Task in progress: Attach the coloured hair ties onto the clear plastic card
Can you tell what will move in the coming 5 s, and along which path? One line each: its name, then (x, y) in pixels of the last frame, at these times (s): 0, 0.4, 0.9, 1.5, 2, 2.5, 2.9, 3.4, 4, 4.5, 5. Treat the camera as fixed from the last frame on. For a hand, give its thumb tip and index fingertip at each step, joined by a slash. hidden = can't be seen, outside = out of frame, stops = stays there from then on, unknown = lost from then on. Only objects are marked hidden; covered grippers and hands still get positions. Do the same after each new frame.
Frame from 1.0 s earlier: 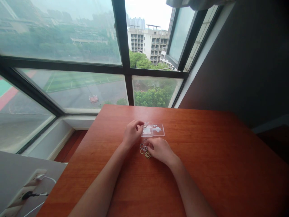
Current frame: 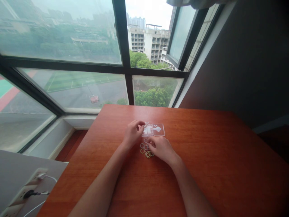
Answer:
pink hair tie: hidden (149, 145) (153, 138) (153, 132) hidden hidden hidden hidden hidden hidden hidden
pink hair tie: hidden hidden (151, 140) (151, 140) (151, 140) (151, 140) (151, 141) (151, 140) (153, 131) (149, 129) hidden
left hand: (143, 127)/(145, 126) (143, 126)/(145, 126) (145, 127)/(146, 126) (151, 133)/(151, 134) (142, 126)/(143, 126) (141, 126)/(143, 125) (142, 126)/(143, 125) (143, 127)/(145, 127) (153, 132)/(153, 132) (149, 129)/(150, 129) (145, 126)/(147, 125)
right hand: (150, 144)/(148, 144) (152, 146)/(150, 146) (154, 138)/(153, 139) (156, 134)/(155, 135) (155, 136)/(154, 136) (152, 141)/(151, 142) (153, 143)/(151, 142) (153, 142)/(152, 143) (155, 134)/(155, 134) (156, 134)/(154, 135) (152, 140)/(150, 141)

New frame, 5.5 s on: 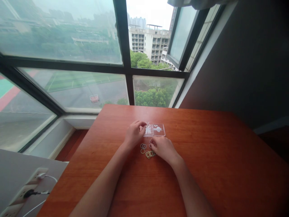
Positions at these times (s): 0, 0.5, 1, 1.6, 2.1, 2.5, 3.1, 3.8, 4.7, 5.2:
pink hair tie: (150, 142) (151, 142) (151, 142) (153, 139) (154, 133) (147, 126) hidden hidden hidden hidden
lilac hair tie: (148, 146) (148, 146) (148, 146) (148, 146) (148, 146) (148, 146) (148, 146) (153, 140) (149, 125) hidden
left hand: (145, 127)/(146, 126) (145, 128)/(147, 127) (145, 128)/(147, 127) (146, 128)/(148, 127) (153, 134)/(154, 135) (146, 126)/(146, 127) (144, 127)/(146, 126) (147, 128)/(149, 128) (148, 126)/(148, 126) (144, 127)/(146, 126)
right hand: (153, 144)/(152, 144) (153, 141)/(152, 141) (153, 142)/(153, 142) (155, 139)/(155, 139) (158, 133)/(157, 134) (158, 134)/(157, 134) (154, 144)/(152, 145) (154, 139)/(153, 139) (158, 133)/(156, 133) (153, 143)/(151, 144)

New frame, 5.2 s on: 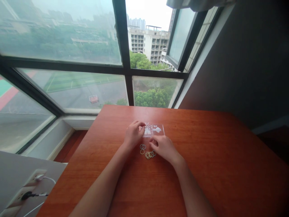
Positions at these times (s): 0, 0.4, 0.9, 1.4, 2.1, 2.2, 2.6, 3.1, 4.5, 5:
pink hair tie: hidden (148, 155) (147, 150) (149, 144) (149, 143) (150, 143) (154, 137) (154, 133) hidden hidden
left hand: (144, 127)/(145, 127) (144, 128)/(146, 127) (144, 128)/(146, 128) (145, 128)/(146, 128) (145, 128)/(147, 128) (144, 128)/(147, 129) (146, 129)/(148, 129) (152, 134)/(154, 135) (140, 129)/(142, 128) (140, 130)/(142, 131)
right hand: (153, 143)/(150, 144) (149, 155)/(146, 154) (149, 149)/(150, 151) (151, 143)/(150, 145) (150, 142)/(152, 143) (151, 143)/(153, 144) (155, 137)/(154, 137) (157, 133)/(157, 135) (160, 149)/(159, 150) (155, 147)/(155, 149)

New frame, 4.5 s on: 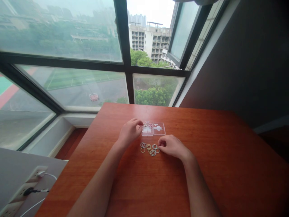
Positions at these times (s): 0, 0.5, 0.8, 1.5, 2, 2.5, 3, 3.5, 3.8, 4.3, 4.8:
light blue hair tie: (142, 145) (142, 145) (142, 145) (142, 144) (146, 143) (152, 137) (145, 126) hidden hidden hidden hidden
pale green hair tie: (154, 146) (154, 146) (154, 146) (154, 146) (154, 146) (154, 146) (154, 146) (153, 145) (154, 137) (153, 132) hidden
left hand: (141, 127)/(143, 127) (141, 129)/(143, 129) (140, 132)/(139, 135) (139, 141)/(139, 145) (143, 143)/(144, 145) (150, 137)/(151, 139) (142, 129)/(143, 130) (143, 129)/(145, 129) (149, 132)/(150, 133) (152, 134)/(152, 136) (144, 130)/(144, 132)
right hand: (160, 147)/(159, 149) (155, 145)/(155, 147) (157, 145)/(157, 147) (152, 145)/(151, 147) (154, 144)/(155, 146) (154, 138)/(153, 138) (154, 144)/(153, 144) (155, 143)/(155, 145) (156, 136)/(155, 136) (156, 135)/(155, 134) (159, 145)/(158, 146)

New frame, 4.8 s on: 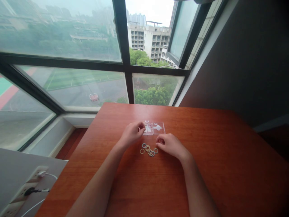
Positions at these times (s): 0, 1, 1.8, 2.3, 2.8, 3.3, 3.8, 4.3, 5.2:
pale green hair tie: (156, 150) (155, 141) (150, 128) hidden hidden hidden hidden hidden hidden
light blue hair tie: (145, 146) (145, 146) (145, 146) (145, 145) (146, 142) (152, 130) (147, 127) hidden hidden
pale green hair tie: (144, 145) (144, 145) (144, 145) (144, 145) (144, 145) (144, 145) (144, 145) (144, 145) (148, 138)
left hand: (144, 130)/(144, 131) (144, 128)/(145, 128) (148, 131)/(149, 132) (143, 129)/(144, 129) (144, 129)/(145, 130) (151, 132)/(151, 134) (146, 129)/(146, 131) (143, 129)/(143, 130) (145, 129)/(145, 131)
right hand: (159, 144)/(158, 145) (158, 139)/(157, 140) (158, 135)/(156, 135) (147, 143)/(148, 144) (148, 141)/(148, 142) (155, 132)/(155, 134) (155, 133)/(154, 134) (154, 135)/(152, 135) (150, 137)/(149, 137)

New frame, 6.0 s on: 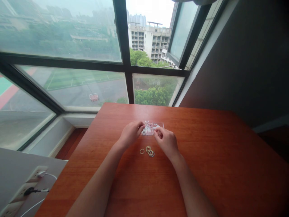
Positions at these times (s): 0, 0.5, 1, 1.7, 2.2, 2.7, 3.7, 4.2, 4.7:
pale green hair tie: (151, 153) (151, 153) (151, 153) (151, 151) (150, 148) (150, 151) (153, 139) (151, 130) hidden
left hand: (144, 127)/(144, 130) (142, 128)/(142, 129) (142, 128)/(143, 129) (143, 129)/(143, 131) (143, 129)/(144, 131) (143, 129)/(143, 131) (148, 131)/(148, 133) (148, 132)/(149, 133) (142, 129)/(144, 129)
right hand: (156, 133)/(155, 133) (156, 133)/(156, 134) (156, 154)/(154, 153) (153, 152)/(154, 151) (150, 147)/(151, 150) (151, 154)/(152, 152) (154, 137)/(153, 139) (156, 134)/(155, 136) (156, 149)/(155, 149)

